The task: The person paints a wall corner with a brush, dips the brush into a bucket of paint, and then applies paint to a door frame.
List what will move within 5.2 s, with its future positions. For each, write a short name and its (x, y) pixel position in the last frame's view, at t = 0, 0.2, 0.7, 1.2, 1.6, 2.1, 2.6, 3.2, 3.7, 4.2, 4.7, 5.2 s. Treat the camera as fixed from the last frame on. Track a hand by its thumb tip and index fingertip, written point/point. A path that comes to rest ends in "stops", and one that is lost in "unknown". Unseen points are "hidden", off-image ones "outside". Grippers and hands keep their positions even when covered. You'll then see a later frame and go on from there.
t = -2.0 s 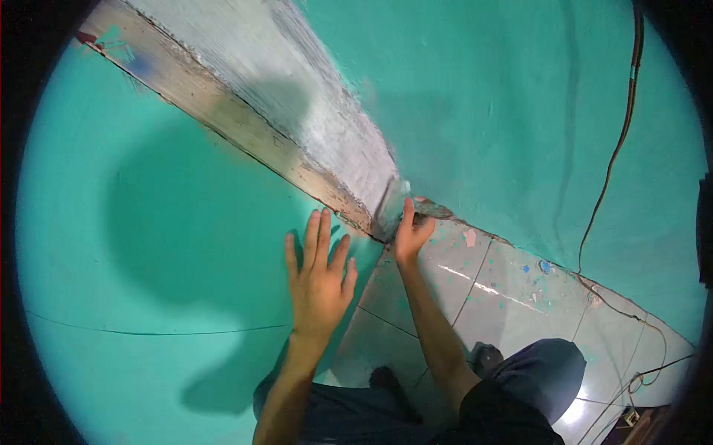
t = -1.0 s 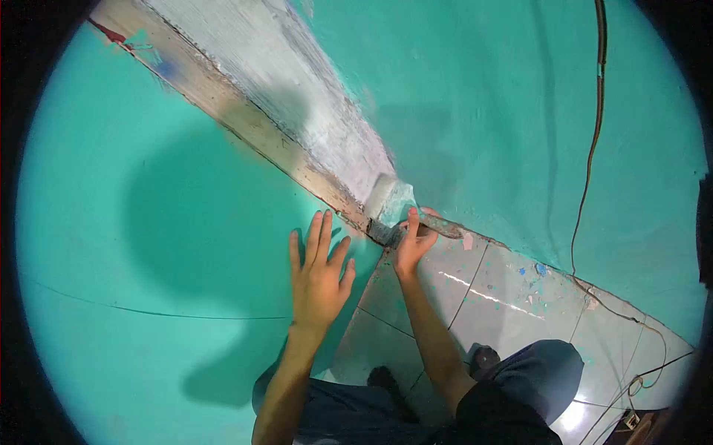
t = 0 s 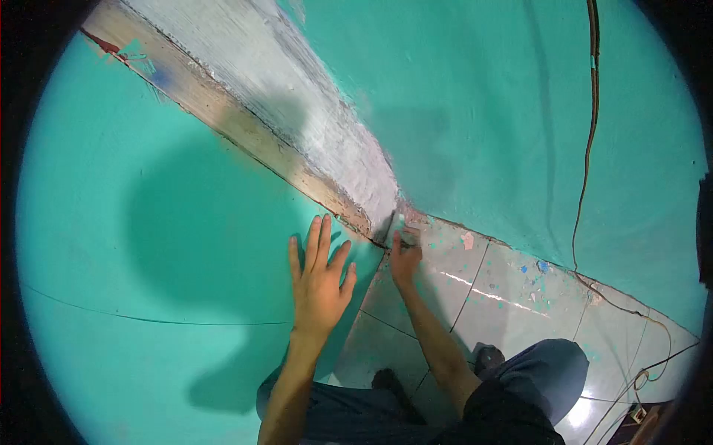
wide paintbrush with teal stains: (401, 229) (402, 225) (408, 230) (415, 233) (410, 213) (412, 223) (412, 221) (417, 223) (411, 206) (415, 215) (407, 217) (418, 223)
right hand: (401, 227)/(406, 229) (402, 219)/(404, 223) (409, 226)/(412, 226) (413, 229)/(416, 227) (412, 208)/(417, 207) (409, 219)/(415, 222) (411, 216)/(423, 219) (423, 217)/(427, 223) (415, 205)/(420, 203) (417, 212)/(422, 218) (405, 210)/(411, 211) (424, 215)/(428, 217)

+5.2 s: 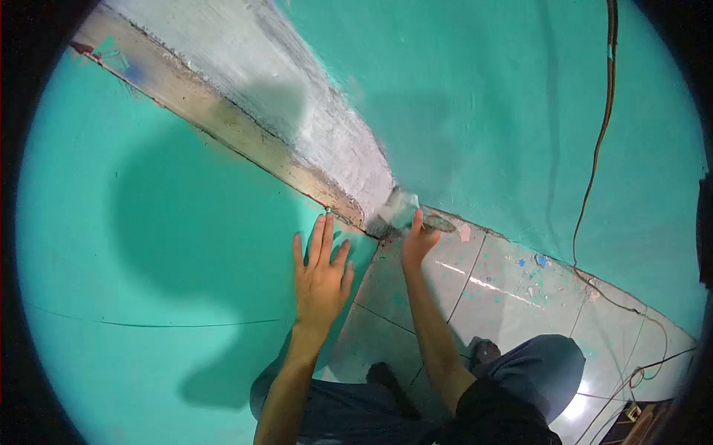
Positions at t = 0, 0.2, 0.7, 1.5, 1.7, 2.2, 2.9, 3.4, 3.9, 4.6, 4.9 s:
wide paintbrush with teal stains: (413, 215) (419, 220) (408, 209) (415, 224) (407, 230) (406, 228) (392, 218) (402, 215) (391, 202) (372, 155) (337, 59)
right hand: (419, 206)/(423, 209) (420, 213)/(421, 219) (411, 203)/(411, 208) (414, 218)/(418, 220) (406, 223)/(412, 224) (405, 219)/(413, 225) (397, 207)/(402, 210) (406, 206)/(414, 206) (394, 195)/(403, 193) (375, 149)/(387, 148) (348, 48)/(376, 54)

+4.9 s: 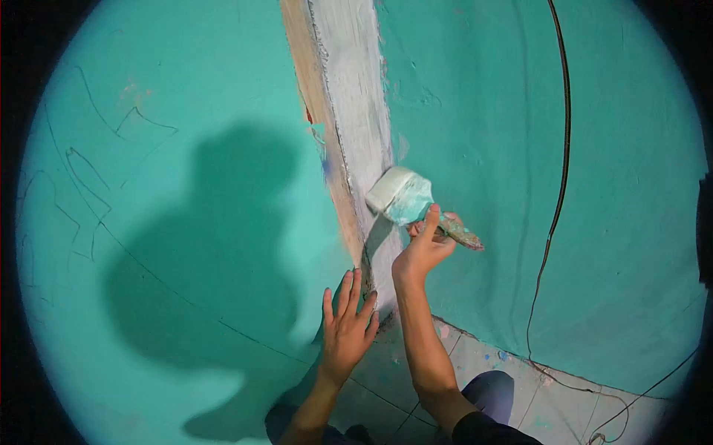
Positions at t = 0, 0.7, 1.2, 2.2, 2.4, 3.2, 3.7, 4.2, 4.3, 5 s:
wide paintbrush with teal stains: (422, 209) (417, 192) (396, 244) (421, 166) (417, 254) (415, 254) (422, 179) (412, 241) (419, 200) (416, 213)
right hand: (432, 208)/(441, 212) (401, 199)/(411, 194) (390, 247)/(393, 244) (429, 160)/(436, 163) (420, 246)/(425, 249) (421, 243)/(428, 245) (428, 176)/(436, 178) (414, 229)/(423, 228) (416, 191)/(429, 189) (413, 201)/(425, 200)

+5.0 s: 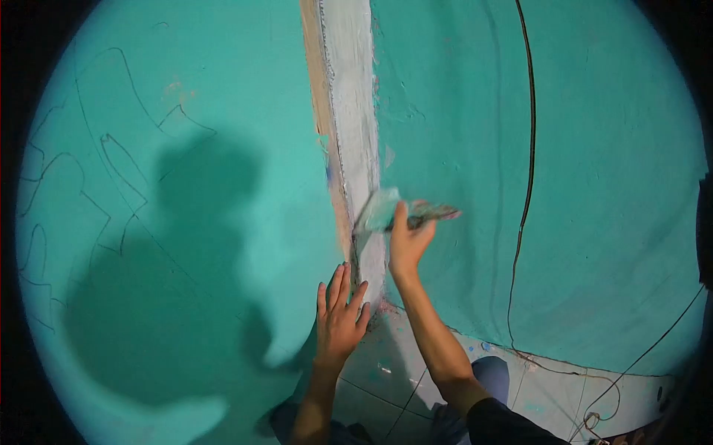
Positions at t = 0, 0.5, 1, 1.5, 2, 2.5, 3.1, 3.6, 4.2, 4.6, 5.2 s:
wide paintbrush with teal stains: (401, 214) (397, 279) (408, 115) outside hidden hidden outside hidden hidden hidden outside
left hand: (368, 303)/(364, 284) (370, 306)/(364, 282) (380, 268)/(373, 237) (417, 65)/(391, 47) unknown
right hand: (399, 203)/(409, 202) (399, 268)/(409, 267) (409, 98)/(422, 103) outside unknown

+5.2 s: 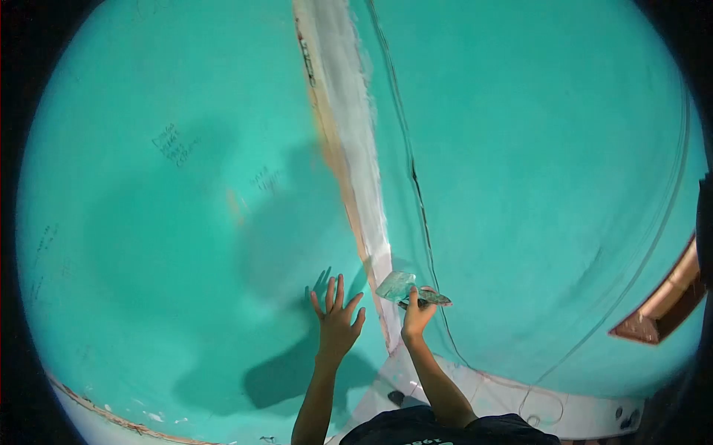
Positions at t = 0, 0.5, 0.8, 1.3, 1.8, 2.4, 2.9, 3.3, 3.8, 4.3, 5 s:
wide paintbrush with teal stains: (410, 291) (433, 305) (445, 328) (446, 342) (452, 385) (450, 405) (461, 396) (454, 392) (444, 387) (437, 386) (438, 385)
left hand: (364, 308)/(360, 294) (386, 315)/(389, 305) (395, 335)/(399, 326) (412, 343)/(415, 339) (417, 388)/(418, 382) (419, 424)/(418, 418) (450, 415)/(447, 412) (449, 412)/(443, 407) (439, 402)/(430, 395) (437, 397)/(428, 389) (435, 396)/(426, 388)
right hand: (415, 285)/(423, 286) (433, 297)/(444, 300) (444, 320)/(453, 323) (446, 338)/(449, 340) (450, 381)/(453, 381) (451, 407)/(451, 401) (464, 396)/(459, 392) (457, 393)/(452, 390) (451, 390)/(444, 389) (441, 388)/(435, 386) (441, 388)/(436, 386)

